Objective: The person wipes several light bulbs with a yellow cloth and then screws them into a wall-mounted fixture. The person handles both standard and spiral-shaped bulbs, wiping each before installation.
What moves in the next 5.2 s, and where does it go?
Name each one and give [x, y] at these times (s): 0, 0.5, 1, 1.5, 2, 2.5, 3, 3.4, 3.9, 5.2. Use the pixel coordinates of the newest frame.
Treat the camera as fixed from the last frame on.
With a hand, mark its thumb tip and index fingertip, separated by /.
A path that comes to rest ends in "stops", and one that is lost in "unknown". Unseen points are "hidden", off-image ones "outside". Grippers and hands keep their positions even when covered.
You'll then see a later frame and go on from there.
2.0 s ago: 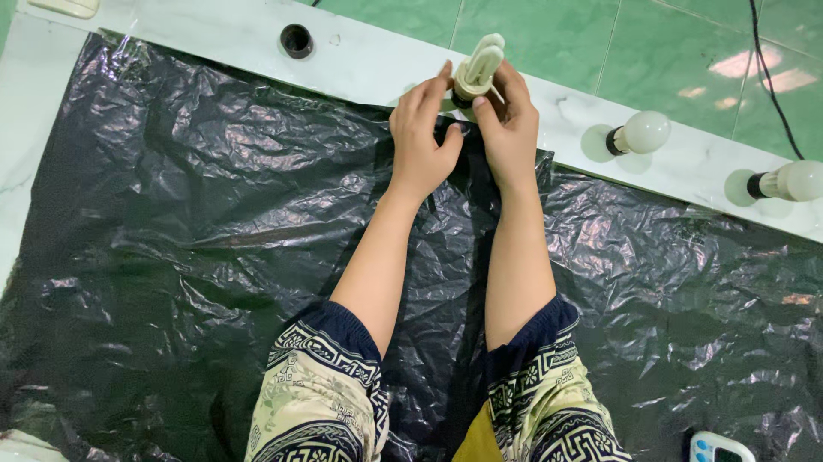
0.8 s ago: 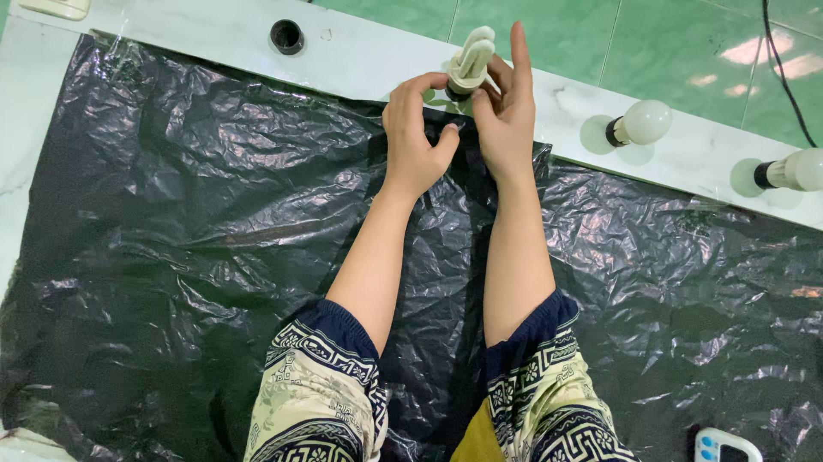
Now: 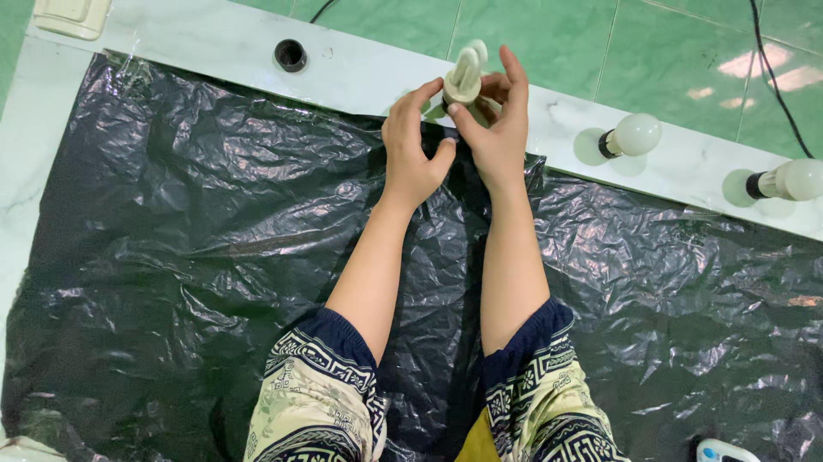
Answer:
left hand: [449, 142]/[433, 85] [450, 143]/[434, 84] [450, 143]/[434, 86] [444, 141]/[428, 85] [446, 143]/[435, 85] [447, 142]/[440, 89] [445, 144]/[433, 84] [450, 153]/[418, 75] [454, 156]/[413, 73] [206, 99]/[179, 57]
right hand: [460, 111]/[504, 55] [468, 112]/[508, 46] [470, 107]/[498, 51] [496, 110]/[513, 56] [490, 116]/[500, 59] [471, 114]/[492, 69] [455, 111]/[477, 67] [449, 108]/[478, 75] [446, 103]/[475, 79] [299, 212]/[311, 115]

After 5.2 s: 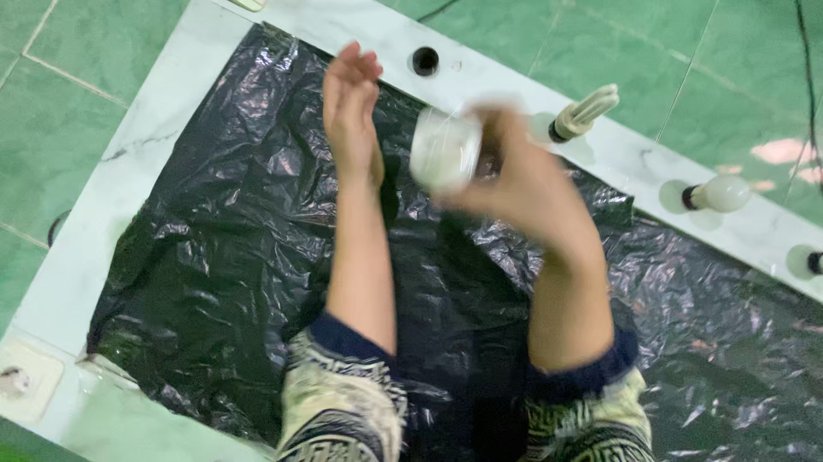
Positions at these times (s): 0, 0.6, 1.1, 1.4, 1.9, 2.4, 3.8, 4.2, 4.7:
spiral fluorescent bulb: [445, 150] [449, 42] [427, 44] [424, 54] [424, 58] [423, 58] [422, 62] [422, 65] hidden
left hand: [369, 87]/[356, 47] [415, 94]/[414, 50] [420, 101]/[397, 46] [419, 100]/[400, 45] [426, 103]/[393, 50] [423, 102]/[385, 50] [418, 99]/[379, 51] [415, 100]/[379, 51] [414, 97]/[386, 56]
right hand: [448, 199]/[476, 119] [436, 74]/[472, 29] [448, 108]/[464, 39] [448, 108]/[468, 45] [443, 101]/[472, 43] [443, 106]/[469, 45] [444, 99]/[461, 51] [441, 101]/[464, 55] [442, 102]/[460, 58]

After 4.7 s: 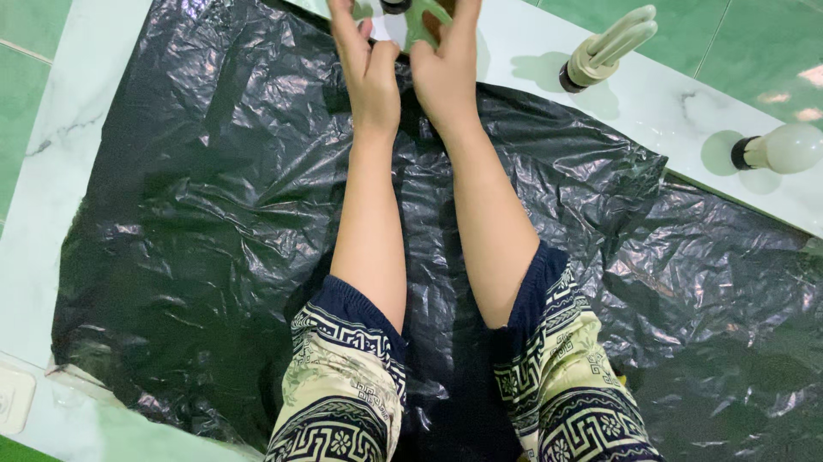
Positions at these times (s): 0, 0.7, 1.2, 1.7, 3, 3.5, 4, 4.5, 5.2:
left hand: [387, 42]/outside [385, 43]/outside [376, 36]/outside [378, 29]/outside [380, 27]/[389, 15] [381, 25]/[376, 11] [410, 42]/[393, 14] [387, 50]/[385, 18] [718, 424]/[798, 403]
right hand: [424, 45]/outside [422, 39]/outside [420, 48]/outside [422, 45]/outside [415, 63]/outside [407, 57]/[410, 24] [417, 53]/[425, 47] outside outside

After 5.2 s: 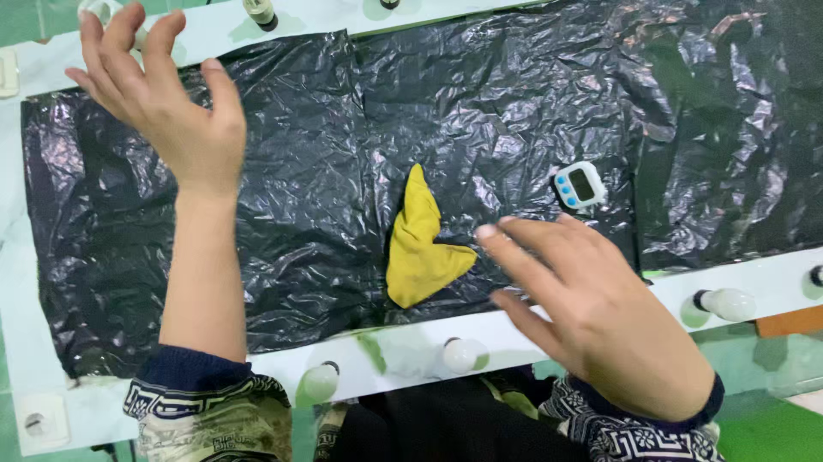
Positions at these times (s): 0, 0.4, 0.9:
left hand: [213, 67]/[190, 32] [478, 17]/outside outside
right hand: [499, 303]/[485, 231] [639, 198]/[645, 128] outside

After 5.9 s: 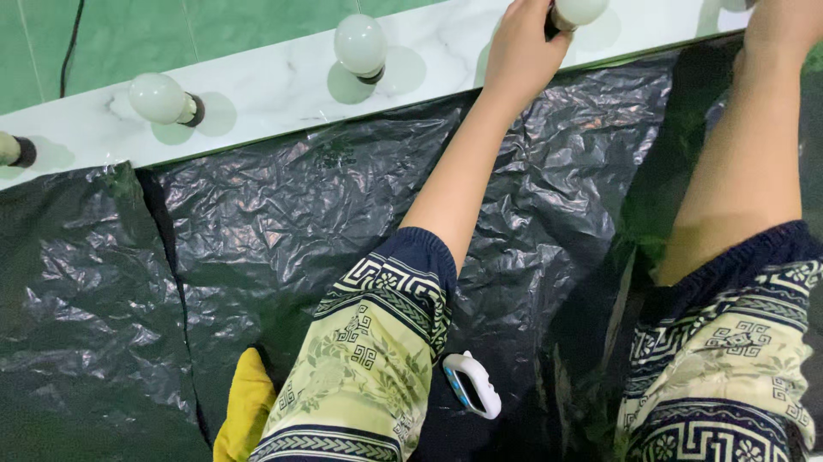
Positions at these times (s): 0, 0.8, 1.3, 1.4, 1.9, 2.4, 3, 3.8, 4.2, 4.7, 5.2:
small round white bulb: [579, 10] [571, 17] [567, 18] [566, 16] outside outside [259, 254] [170, 391] [137, 413] [155, 438] [144, 450]
ribbed white LED bulb: hidden hidden hidden hidden outside outside [561, 390] [273, 415] [295, 424] [324, 436] [353, 448]
yellow cloth: [246, 408] [246, 408] [246, 408] [246, 408] [246, 408] [246, 408] [246, 408] [246, 408] [277, 441] outside outside
left hand: [566, 29]/outside [589, 31]/[561, 13] [576, 32]/[549, 13] [587, 31]/[553, 6] [568, 29]/outside outside [306, 285]/[275, 217] [191, 407]/[184, 372] [168, 430]/[150, 392] [172, 455]/[148, 417] [174, 461]/[150, 435]

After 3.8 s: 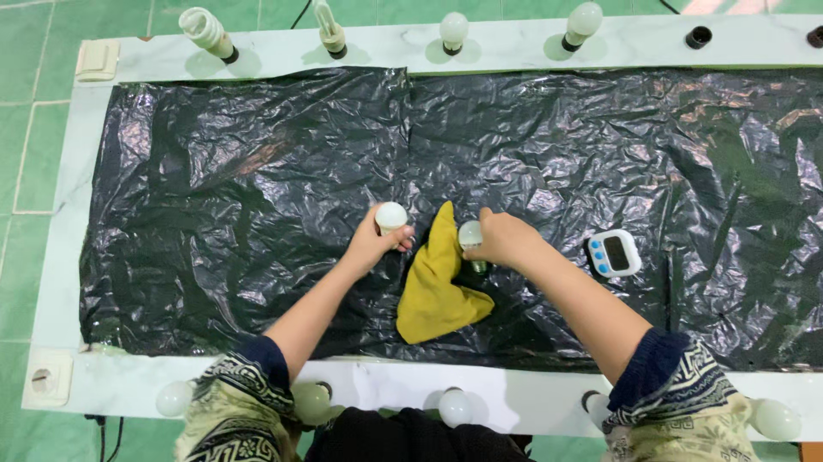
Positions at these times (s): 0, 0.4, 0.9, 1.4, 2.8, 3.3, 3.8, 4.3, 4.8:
small round white bulb: [391, 218] [372, 222] [381, 241] [373, 247] [393, 265] [395, 269] [396, 273] [394, 269] [391, 266]
ribbed white LED bulb: [472, 240] [488, 248] [509, 259] [531, 270] stops
yellow cloth: [435, 287] [439, 293] [413, 289] [426, 306] [426, 324] [407, 315] [424, 320] [414, 307] [422, 317]
left hand: [407, 229]/[398, 211] [392, 237]/[381, 213] [389, 256]/[383, 223] [392, 259]/[383, 235] [390, 272]/[391, 253] [384, 270]/[386, 244] [394, 276]/[393, 259] [394, 271]/[389, 240] [396, 282]/[395, 248]
right hand: [467, 259]/[489, 225] [427, 219]/[441, 213] [422, 237]/[433, 220] [420, 251]/[427, 232] [420, 252]/[420, 268] [375, 270]/[378, 243] [418, 244]/[418, 257] [378, 271]/[382, 244] [401, 252]/[411, 256]

